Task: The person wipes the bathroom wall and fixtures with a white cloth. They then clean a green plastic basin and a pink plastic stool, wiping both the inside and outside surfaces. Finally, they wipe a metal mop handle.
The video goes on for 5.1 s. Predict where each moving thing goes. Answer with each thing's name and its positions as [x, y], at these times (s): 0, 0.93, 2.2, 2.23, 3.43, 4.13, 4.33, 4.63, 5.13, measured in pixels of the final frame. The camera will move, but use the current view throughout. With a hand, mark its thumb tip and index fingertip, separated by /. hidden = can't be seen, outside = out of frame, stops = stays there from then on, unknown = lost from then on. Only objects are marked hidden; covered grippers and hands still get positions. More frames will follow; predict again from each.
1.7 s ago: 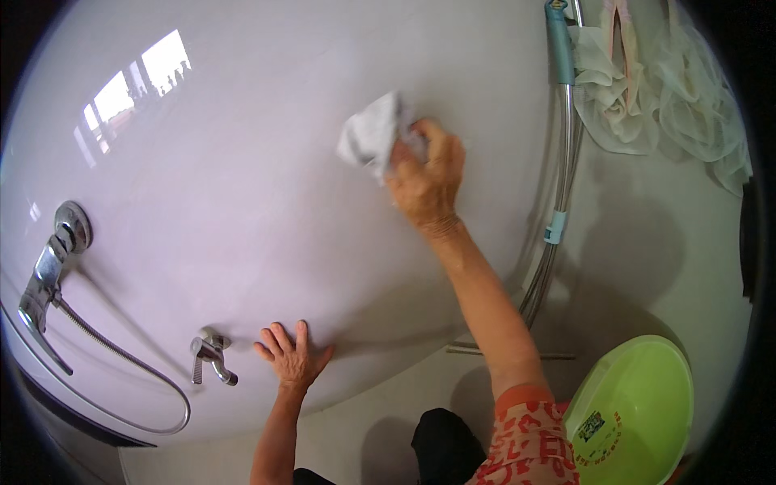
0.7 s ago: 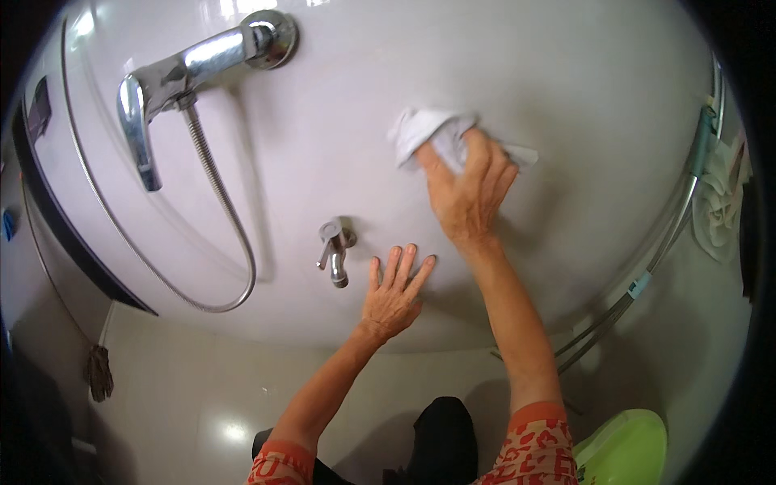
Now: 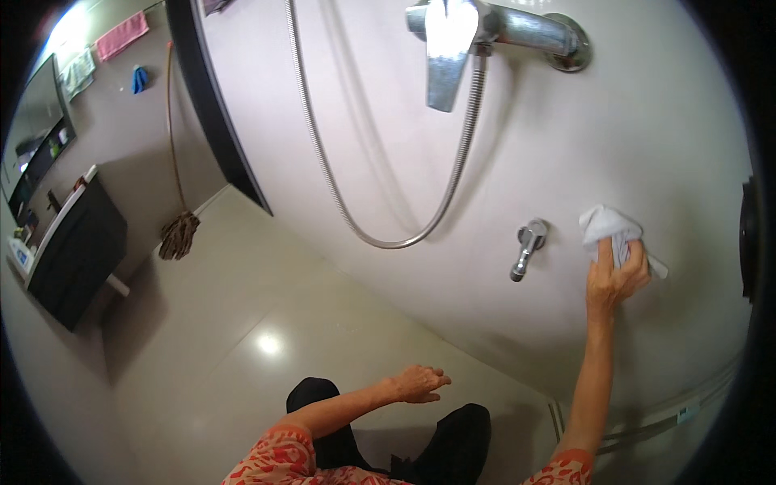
white cloth: [614, 233] [512, 281] [479, 276] [482, 281] [446, 276] [454, 293] [435, 277] [475, 308] [536, 347]
left hand: [436, 398]/[447, 381] [398, 414]/[404, 394] [365, 425]/[368, 408] [365, 425]/[368, 408] [326, 408]/[338, 397] [347, 422]/[360, 404] stops
right hand: [609, 243]/[608, 228] [505, 289]/[491, 280] [477, 286]/[460, 276] [480, 291]/[464, 282] [446, 286]/[433, 280] [452, 303]/[444, 298] [435, 290]/[425, 287] [472, 320]/[462, 314] [529, 351]/[525, 343]

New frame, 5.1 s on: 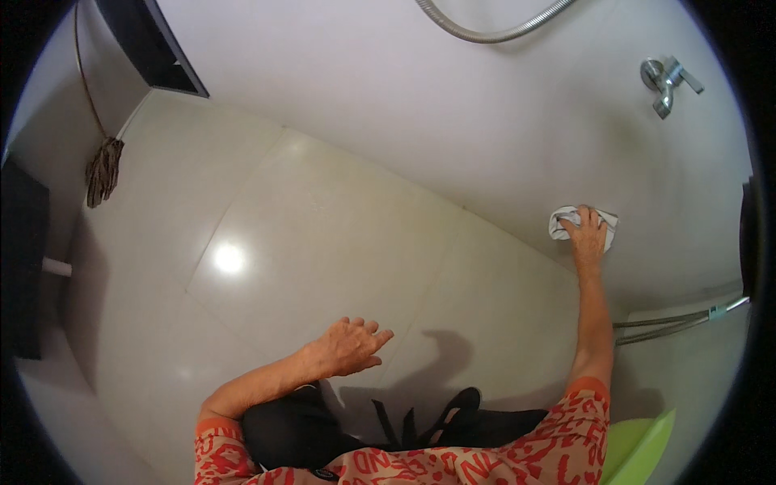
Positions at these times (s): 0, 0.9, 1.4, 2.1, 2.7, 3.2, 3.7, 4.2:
white cloth: [581, 226] [614, 234] [524, 231] outside outside outside [533, 478] [546, 431]
green plastic basin: [637, 449] [637, 449] [637, 449] [637, 449] outside [624, 426] [547, 382] [543, 394]
left hand: [375, 361]/[386, 331] [384, 328]/[404, 307] [431, 309]/[445, 282] [541, 368]/[528, 360] [620, 454]/[611, 439] [567, 347]/[568, 327] [490, 358]/[495, 332] [484, 389]/[489, 368]
right hand: [572, 230]/[567, 220] [607, 236]/[625, 239] [528, 218]/[534, 211] outside outside outside [543, 474]/[547, 468] [532, 430]/[545, 420]

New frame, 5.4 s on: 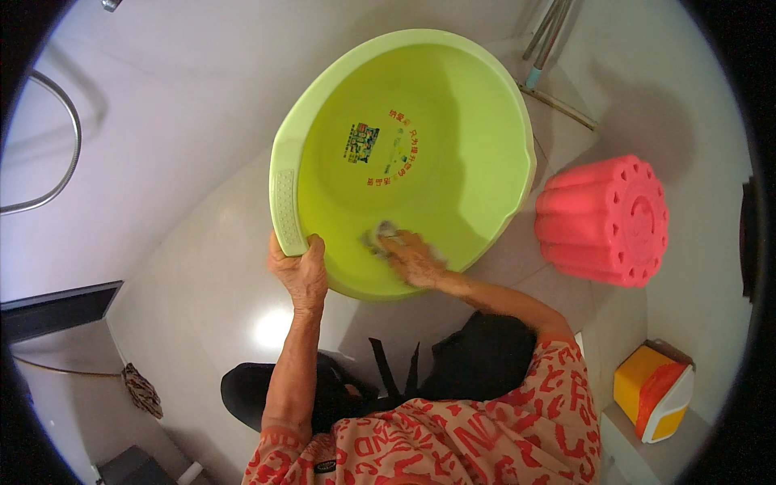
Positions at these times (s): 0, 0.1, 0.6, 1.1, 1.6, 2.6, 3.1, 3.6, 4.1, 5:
white cloth: [386, 240] [351, 246] [473, 195] [392, 262] [494, 153] [495, 146] [494, 77] [428, 11] [312, 44] [296, 41]
green plastic basin: [400, 164] [400, 160] [391, 156] [394, 156] [391, 153] [380, 147] stops
left hand: [311, 238]/[300, 227] [313, 237]/[302, 225] [306, 230]/[295, 217] [305, 227]/[293, 211] [306, 225]/[294, 205] [287, 207]/[278, 190] [294, 217]/[286, 202] stops
right hand: [394, 262]/[382, 243] [367, 272]/[354, 250] [460, 220]/[457, 217] [400, 281]/[400, 273] [492, 176]/[492, 173] [503, 170]/[500, 158] [502, 92]/[500, 79] [427, 15]/outside [295, 74]/[282, 62] [314, 63]/[287, 51]

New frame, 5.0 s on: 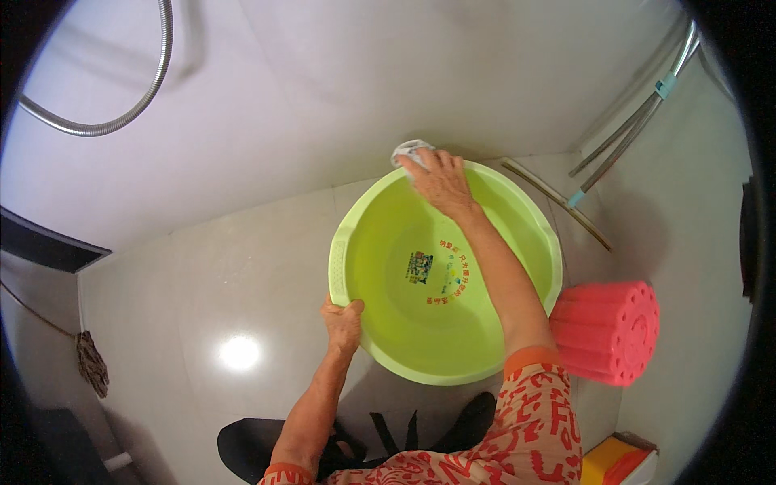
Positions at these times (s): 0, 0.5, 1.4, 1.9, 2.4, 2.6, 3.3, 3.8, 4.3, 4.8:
white cloth: [413, 155] [490, 166] [339, 233] [351, 280] [361, 210] [354, 231] [421, 341] [475, 340] [515, 318] [582, 270]
green plastic basin: [444, 272] [444, 272] [450, 265] [454, 264] [453, 267] [452, 267] [457, 268] [452, 261] [458, 263] [454, 243]
left hand: [358, 303]/[353, 289] [360, 303]/[357, 290] [366, 290]/[364, 274] [314, 279]/[365, 262] [329, 271]/[373, 262] [328, 272]/[374, 262] [360, 266]/[375, 264] [348, 257]/[360, 255] [409, 292]/[387, 270] [466, 325]/[460, 314]
right hand: [420, 180]/[403, 161] [488, 181]/[488, 155] [358, 258]/[332, 246] [369, 315]/[350, 301] [354, 227]/[349, 209] [356, 269]/[345, 245] [433, 366]/[417, 348] [481, 357]/[474, 343] [520, 333]/[516, 323] [563, 296]/[597, 261]

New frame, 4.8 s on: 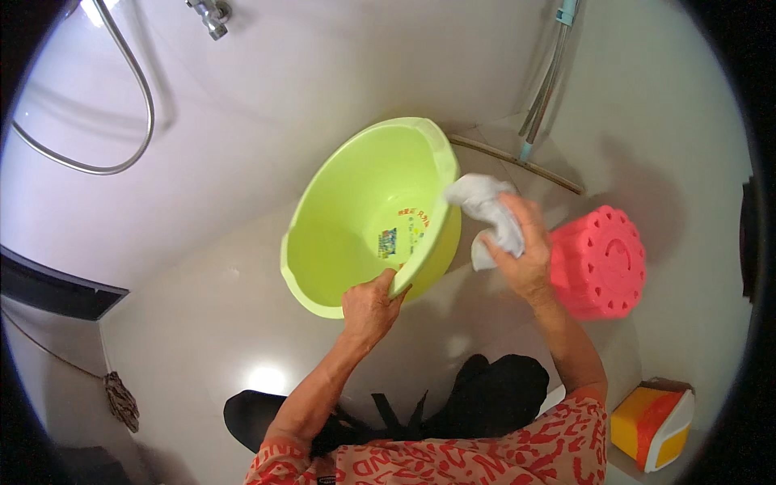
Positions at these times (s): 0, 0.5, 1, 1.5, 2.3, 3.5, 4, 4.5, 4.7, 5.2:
white cloth: [489, 212] [420, 187] [413, 200] [465, 192] [449, 169] [429, 183] [418, 230] [445, 219] [361, 273] [425, 168]
green plastic basin: [373, 218] [393, 218] [399, 218] [404, 218] [401, 217] [389, 245] [385, 242] [378, 240] [378, 229] [374, 250]
left hand: [403, 289]/[395, 280] [377, 284]/[374, 279] [379, 292]/[374, 285] [372, 295]/[367, 285] [380, 307]/[371, 289] [343, 287]/[334, 288] [343, 281]/[332, 287] [346, 285]/[333, 287] [356, 299]/[346, 285] [352, 301]/[342, 292]
right hand: [480, 242]/[496, 199] [417, 191]/[419, 159] [415, 238]/[399, 215] [465, 189]/[460, 173] [448, 161]/[436, 135] [429, 181]/[422, 166] [436, 257]/[434, 236] [448, 227]/[446, 201] [385, 305]/[370, 299] [433, 182]/[425, 148]

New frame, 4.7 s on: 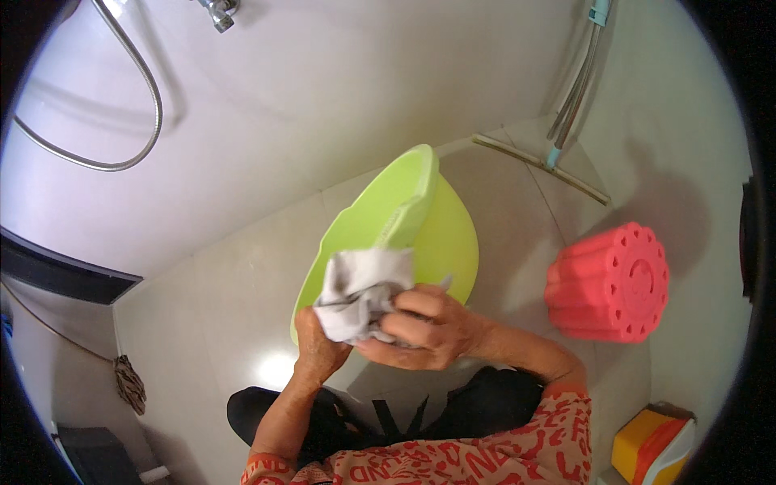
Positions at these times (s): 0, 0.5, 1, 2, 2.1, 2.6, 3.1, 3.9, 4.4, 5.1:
white cloth: [366, 293] [445, 177] [391, 260] [383, 264] [415, 242] [450, 229] [398, 247] [378, 253] [434, 232] [465, 277]
green plastic basin: [390, 240] [386, 262] [386, 260] [372, 262] [370, 259] [369, 256] [377, 264] [373, 268] [370, 279] [359, 297]
left hand: [363, 313]/[353, 299] [359, 315]/[349, 304] [348, 313]/[330, 294] [312, 301]/[301, 297] [312, 300]/[300, 296] [313, 296]/[301, 291] [334, 311]/[320, 303] [347, 323]/[332, 311] [335, 350]/[325, 327] [350, 382]/[343, 371]
right hand: [390, 327]/[373, 324] [453, 192]/[446, 154] [399, 296]/[380, 281] [414, 298]/[394, 288] [429, 276]/[417, 256] [450, 229]/[447, 210] [410, 275]/[397, 266] [405, 285]/[379, 275] [452, 248]/[437, 236] [470, 283]/[456, 271]

